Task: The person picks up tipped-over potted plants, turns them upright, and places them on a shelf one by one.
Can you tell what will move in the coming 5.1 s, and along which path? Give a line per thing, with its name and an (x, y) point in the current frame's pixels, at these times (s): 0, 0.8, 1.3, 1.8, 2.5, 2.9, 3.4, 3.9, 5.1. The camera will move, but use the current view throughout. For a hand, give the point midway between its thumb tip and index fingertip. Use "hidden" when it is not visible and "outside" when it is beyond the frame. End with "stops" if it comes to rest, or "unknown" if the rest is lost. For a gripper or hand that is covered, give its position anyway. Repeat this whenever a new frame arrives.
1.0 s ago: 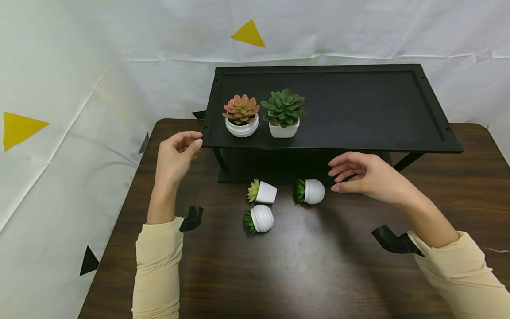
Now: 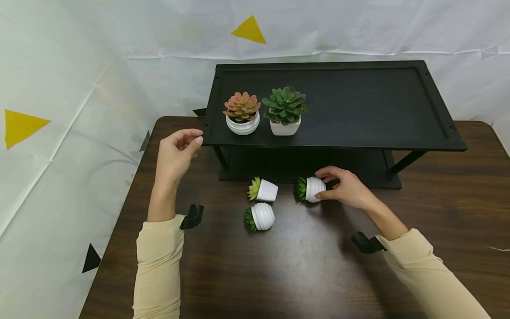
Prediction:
green succulent in round white ribbed pot: (312, 190) (313, 191) (316, 193) (320, 196) (325, 203) (325, 203) (325, 203) (328, 204) (352, 194)
right hand: (315, 184) (313, 187) (319, 192) (324, 197) (330, 201) (326, 201) (325, 202) (328, 203) (351, 196)

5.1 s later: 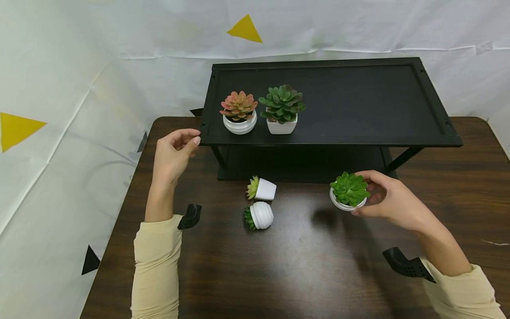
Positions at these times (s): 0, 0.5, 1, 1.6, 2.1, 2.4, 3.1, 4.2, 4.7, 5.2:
green succulent in round white ribbed pot: (349, 191) (357, 176) (356, 154) (354, 130) (349, 119) (341, 114) (327, 111) (322, 112) stops
right hand: (349, 193) (358, 179) (358, 160) (355, 138) (351, 124) (343, 119) (330, 115) (323, 118) (329, 116) (339, 120)

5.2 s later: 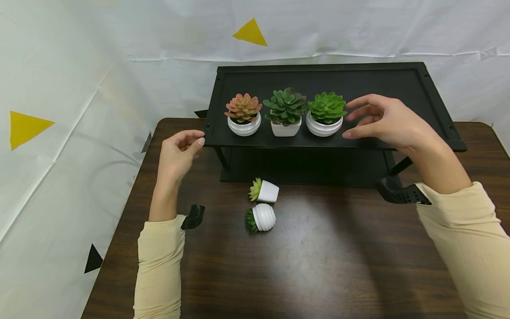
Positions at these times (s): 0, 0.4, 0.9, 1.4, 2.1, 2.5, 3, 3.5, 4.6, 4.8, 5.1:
right hand: (342, 123) (347, 132) (349, 144) (334, 166) (305, 188) (293, 195) (278, 203) (270, 209) (262, 214) stops

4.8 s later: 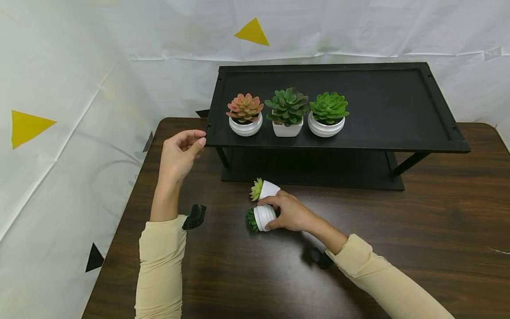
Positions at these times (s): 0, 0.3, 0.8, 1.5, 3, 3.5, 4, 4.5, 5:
green succulent in round white ribbed pot: (262, 219) (263, 219) (267, 218) (272, 217) (281, 217) (282, 217) (281, 217) (285, 215) (291, 212)
right hand: (264, 215) (264, 215) (272, 213) (281, 214) (288, 212) (287, 213) (285, 213) (288, 212) (295, 210)

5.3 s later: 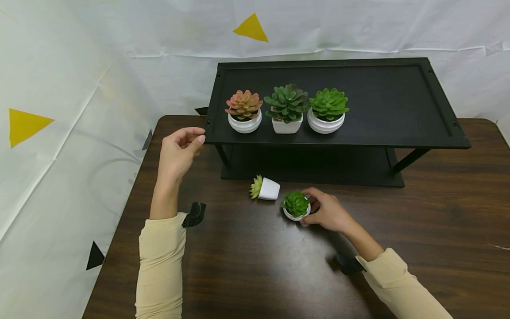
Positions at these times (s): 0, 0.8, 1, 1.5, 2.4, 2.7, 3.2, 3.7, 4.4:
green succulent in round white ribbed pot: (296, 206) (311, 206) (318, 205) (340, 195) (368, 161) (371, 150) (379, 135) (377, 126) (377, 122)
right hand: (300, 205) (315, 206) (321, 205) (342, 197) (368, 168) (372, 158) (378, 145) (377, 138) (378, 127)

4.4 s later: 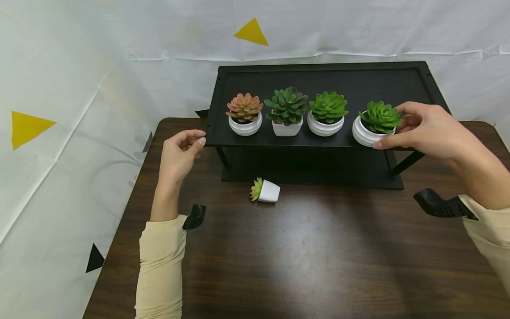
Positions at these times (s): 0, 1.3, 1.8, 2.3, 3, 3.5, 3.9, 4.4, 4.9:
green succulent in round white ribbed pot: (376, 124) (370, 116) stops
right hand: (377, 130) (375, 119) (376, 119) (383, 124) (384, 137) (380, 148) (368, 160) (343, 174) (319, 186)

